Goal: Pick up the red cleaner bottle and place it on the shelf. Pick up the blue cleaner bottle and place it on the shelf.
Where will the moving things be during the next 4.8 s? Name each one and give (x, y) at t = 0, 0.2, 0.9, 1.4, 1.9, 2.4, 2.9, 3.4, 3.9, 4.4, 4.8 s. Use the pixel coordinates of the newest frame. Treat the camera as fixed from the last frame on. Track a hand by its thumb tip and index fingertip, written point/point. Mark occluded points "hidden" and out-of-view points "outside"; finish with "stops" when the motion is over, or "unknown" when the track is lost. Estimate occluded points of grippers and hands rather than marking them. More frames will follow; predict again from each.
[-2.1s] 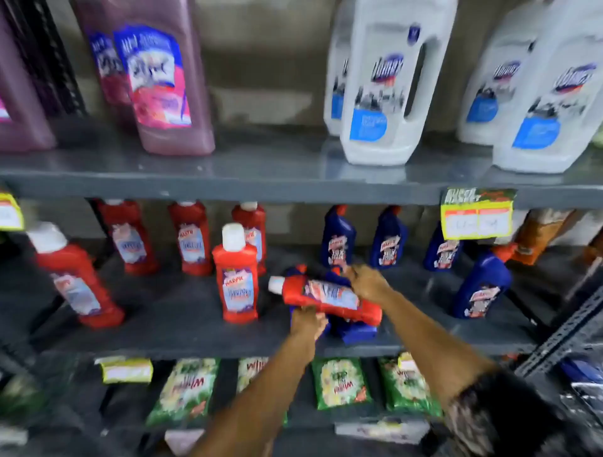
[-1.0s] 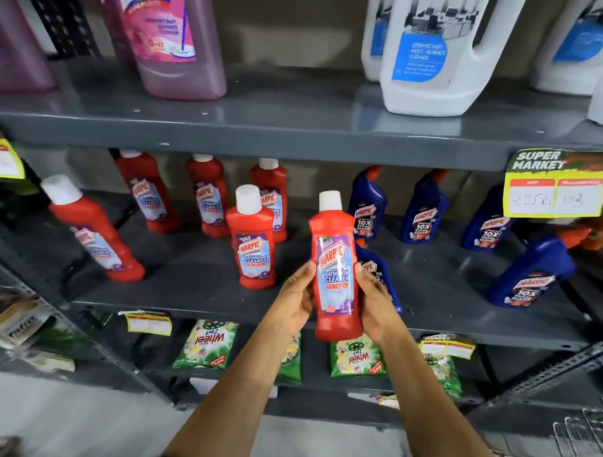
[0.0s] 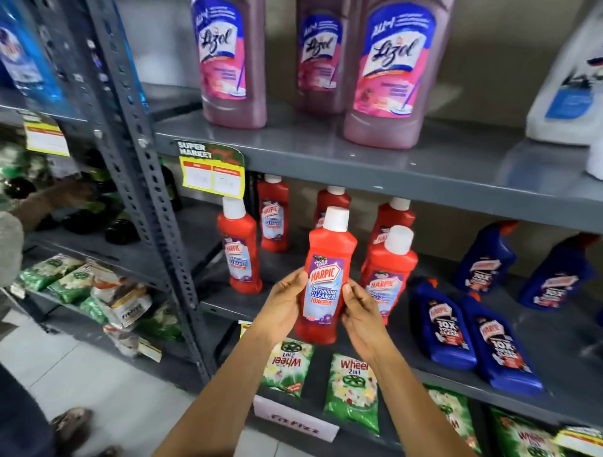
red Harpic bottle with white cap: (325, 281) (314, 262) stops
blue Harpic bottle with orange cap: (500, 346) (500, 346) (500, 346) (499, 346) (501, 339) (502, 320) (557, 329) outside outside stops
blue Harpic bottle with orange cap: (445, 326) (445, 326) (445, 326) (445, 326) (445, 326) (445, 326) (445, 326) (445, 326) (445, 326) (446, 324) (467, 317)
left hand: (309, 279)/(320, 276) (296, 260)/(306, 255) (318, 315)/(324, 308) (491, 315)/(508, 325) (490, 316)/(504, 325) (495, 307)/(497, 308) (547, 325)/(549, 312) outside/(600, 329) (498, 310)/(497, 296) (418, 308)/(413, 308) (442, 312)/(436, 306)
right hand: (337, 288)/(331, 283) (325, 271)/(321, 262) (354, 289)/(344, 283) (534, 326)/(530, 332) (533, 331)/(512, 340) (544, 324)/(515, 318) outside/(579, 322) outside outside (460, 322)/(455, 330) (485, 323)/(465, 322)

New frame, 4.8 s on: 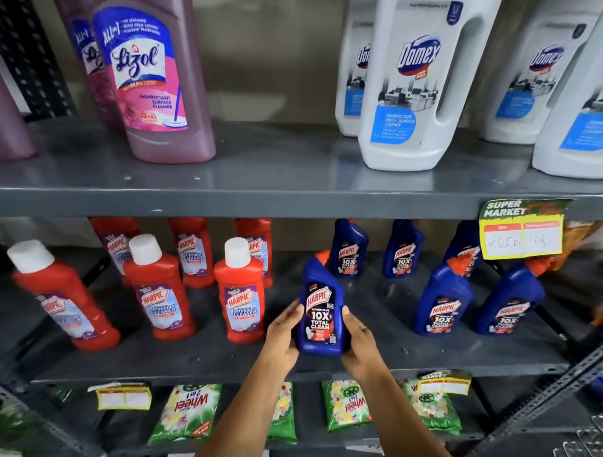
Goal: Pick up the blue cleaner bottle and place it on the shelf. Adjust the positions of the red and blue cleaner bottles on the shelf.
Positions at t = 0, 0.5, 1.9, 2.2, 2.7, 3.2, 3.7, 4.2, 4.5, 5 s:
blue Harpic bottle with orange cap: (321, 309) (337, 297) (378, 297) stops
left hand: (306, 309)/(306, 303) (322, 306)/(327, 290) (220, 355)/(224, 344) (199, 333)/(148, 339) (199, 333)/(153, 333) (200, 335)/(152, 334) (234, 360)/(190, 361) (396, 369)/(344, 343) (411, 336)/(349, 315) (400, 330)/(344, 318)
right hand: (339, 309)/(329, 311) (360, 300)/(343, 291) (287, 337)/(320, 321) (218, 339)/(272, 319) (223, 333)/(272, 315) (223, 335)/(272, 317) (248, 351)/(288, 325) (403, 348)/(446, 340) (411, 328)/(466, 313) (410, 326)/(458, 312)

